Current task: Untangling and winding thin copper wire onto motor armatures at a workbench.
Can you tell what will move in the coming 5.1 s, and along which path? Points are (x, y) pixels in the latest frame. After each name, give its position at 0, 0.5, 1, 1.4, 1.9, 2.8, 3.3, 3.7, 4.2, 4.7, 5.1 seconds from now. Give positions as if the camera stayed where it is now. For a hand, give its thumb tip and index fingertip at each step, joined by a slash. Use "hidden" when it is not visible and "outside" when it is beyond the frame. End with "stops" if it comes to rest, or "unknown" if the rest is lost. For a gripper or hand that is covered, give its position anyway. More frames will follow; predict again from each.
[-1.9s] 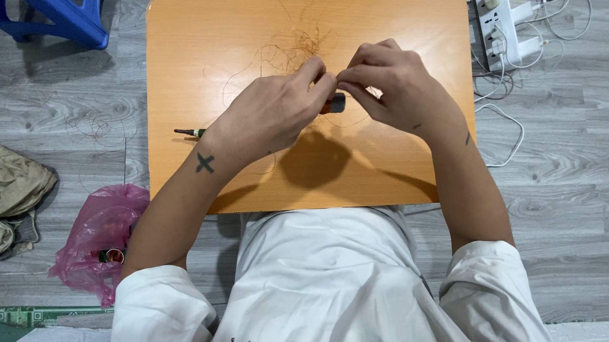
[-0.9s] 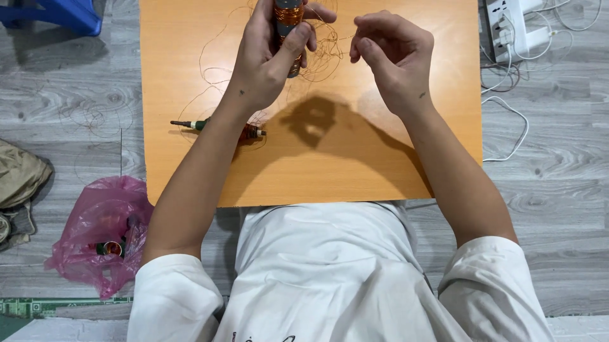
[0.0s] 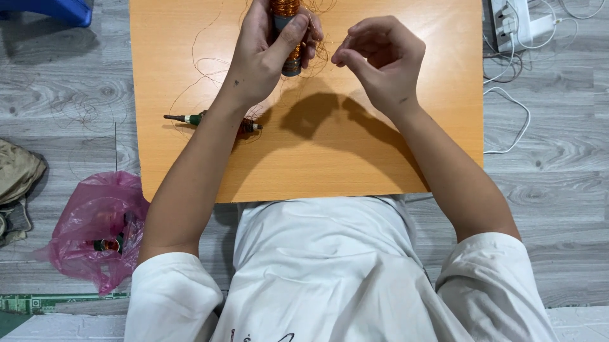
grey tube wound with copper wire: (287, 21) (294, 21) (289, 18) (291, 21) (300, 25) (298, 27) (297, 28) (296, 31) (303, 38) (306, 51) (302, 68)
tangle of thin copper wire: (319, 40) (321, 27) (321, 30) (320, 31) (325, 36) (323, 34) (325, 37) (324, 46) (325, 49) (282, 30) (281, 33)
left hand: (305, 17)/(302, 9) (317, 27)/(307, 18) (314, 23)/(301, 18) (315, 25)/(304, 20) (324, 35)/(311, 22) (321, 31)/(307, 27) (318, 31)/(302, 34) (320, 32)/(303, 38) (325, 41)/(307, 42) (325, 61)/(326, 51) (324, 81)/(319, 75)
right hand: (337, 49)/(352, 34) (377, 8)/(373, 6) (385, 4)/(385, 7) (334, 56)/(345, 28) (341, 48)/(338, 38) (347, 44)/(350, 39) (348, 43)/(351, 40) (346, 54)/(350, 52) (339, 47)/(340, 44) (347, 40)/(350, 39) (346, 40)/(348, 43)

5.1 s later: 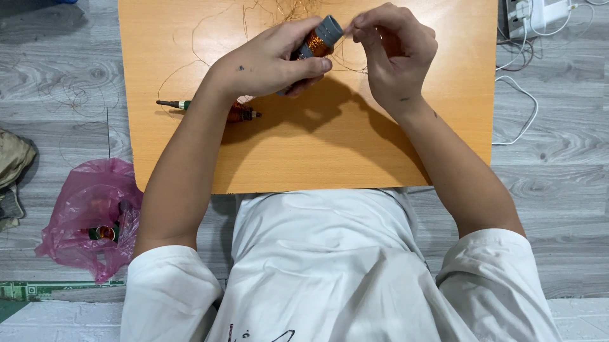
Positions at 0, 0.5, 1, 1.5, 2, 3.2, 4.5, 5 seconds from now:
grey tube wound with copper wire: (308, 51) (306, 69) (308, 70) (315, 64) (351, 19) (341, 21) (314, 29) (321, 56)
tangle of thin copper wire: (285, 11) (287, 14) (287, 14) (287, 14) outside outside outside outside
left hand: (331, 66)/(326, 60) (328, 85)/(323, 78) (327, 85)/(320, 78) (335, 67)/(359, 22) (282, 9)/outside (361, 37)/outside (331, 41)/(332, 9) (342, 52)/(338, 41)
right hand: (357, 21)/(359, 24) (329, 62)/(324, 40) (327, 73)/(319, 52) (337, 65)/(331, 46) (365, 28)/(375, 0) (361, 34)/outside (352, 29)/(353, 28) (358, 38)/(363, 36)

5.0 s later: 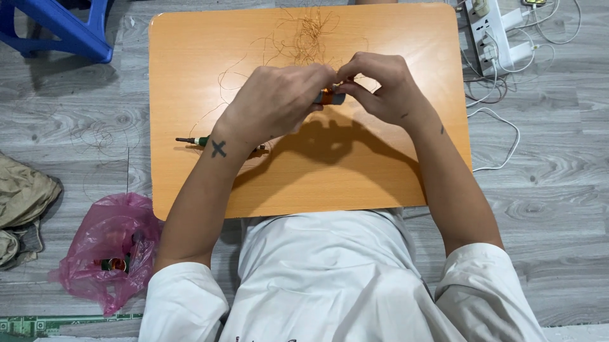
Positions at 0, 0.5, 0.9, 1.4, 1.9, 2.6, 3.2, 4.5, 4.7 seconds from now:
grey tube wound with copper wire: (309, 98) (322, 101) (308, 58) (297, 52) (297, 58) (298, 60) (302, 64) (309, 70) (311, 71)
tangle of thin copper wire: (306, 34) (313, 37) (322, 73) (318, 71) (316, 76) (319, 67) (324, 68) (328, 93) (328, 95)
left hand: (325, 94)/(322, 86) (344, 117)/(348, 86) (321, 64)/(330, 57) (301, 41)/(313, 42) (301, 43)/(319, 42) (305, 45)/(312, 51) (307, 50)/(319, 53) (318, 59)/(328, 65) (320, 61)/(328, 64)
right hand: (338, 83)/(341, 81) (351, 77)/(349, 78) (335, 79)/(337, 61) (335, 71)/(346, 50) (368, 44)/(348, 48) (386, 40)/(377, 26) (396, 48)/(388, 29) (333, 74)/(337, 69) (337, 77)/(337, 74)

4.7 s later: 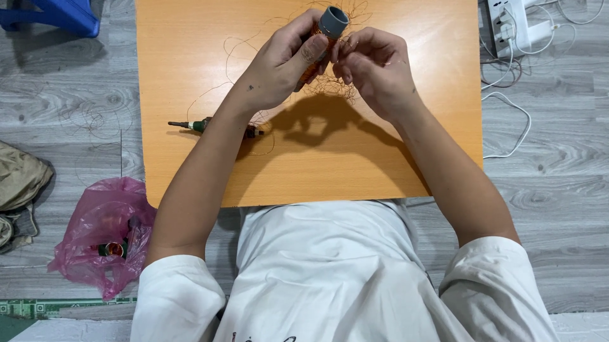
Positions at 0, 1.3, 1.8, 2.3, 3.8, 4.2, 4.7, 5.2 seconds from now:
grey tube wound with copper wire: (317, 49) (279, 28) hidden hidden (300, 58) (304, 62) (276, 21) outside
tangle of thin copper wire: (335, 78) (320, 48) outside outside (204, 46) (208, 46) (274, 62) (267, 26)
left hand: (328, 38)/(337, 42) outside/(298, 16) unknown
right hand: (345, 57)/(346, 54) (326, 77)/(322, 53) (417, 22)/(428, 6) (500, 4)/outside (331, 60)/(327, 52) (342, 37)/(342, 37) (318, 90)/(322, 89) (358, 103)/(362, 109)

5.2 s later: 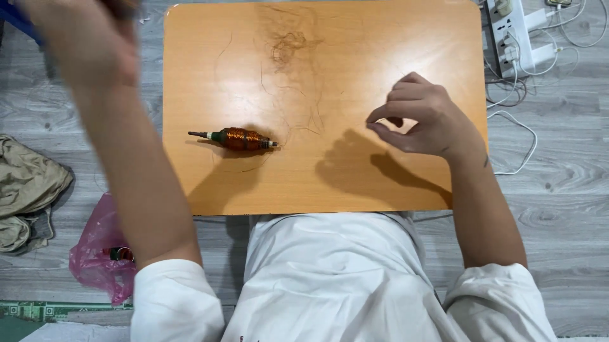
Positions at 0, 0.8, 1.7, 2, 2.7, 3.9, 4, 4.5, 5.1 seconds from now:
grey tube wound with copper wire: (122, 5) outside (365, 77) (368, 90) (377, 85) (368, 87) (369, 87) (371, 89) (374, 94)
tangle of thin copper wire: (287, 49) (295, 68) (258, 50) (262, 48) (264, 56) (267, 65) (269, 66) (260, 66) (256, 70)
left hand: outside outside (352, 75)/(362, 46) (351, 81)/(353, 54) (342, 84)/(340, 72) (342, 80)/(340, 90) (342, 85)/(347, 88) (348, 91)/(340, 77) (339, 81)/(338, 82)
right hand: (369, 120)/(372, 125) (444, 44)/(439, 32) (378, 63)/(360, 35) (374, 81)/(352, 58) (368, 71)/(360, 53) (352, 85)/(351, 70) (351, 86)/(352, 72) (360, 85)/(357, 70) (359, 85)/(360, 76)

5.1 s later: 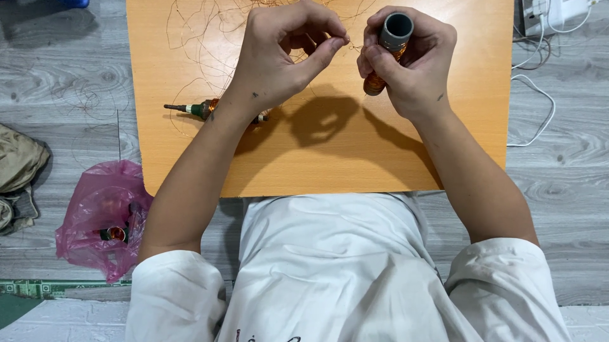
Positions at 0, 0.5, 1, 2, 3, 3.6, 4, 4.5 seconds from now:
tangle of thin copper wire: (233, 21) (233, 27) (230, 31) (227, 39) (226, 40) (225, 43) (225, 45) (232, 42)
left hand: (344, 38)/(343, 38) (345, 44)/(348, 50) (345, 42)/(349, 38) (341, 54)/(340, 54) (340, 58)/(337, 60) (329, 49)/(331, 58) (331, 63)/(340, 67) (343, 65)/(348, 58)
right hand: (368, 43)/(370, 31) (360, 52)/(362, 39) (359, 54)/(361, 38) (355, 52)/(357, 39) (354, 56)/(359, 47) (350, 55)/(355, 46) (346, 60)/(357, 51) (353, 58)/(363, 46)

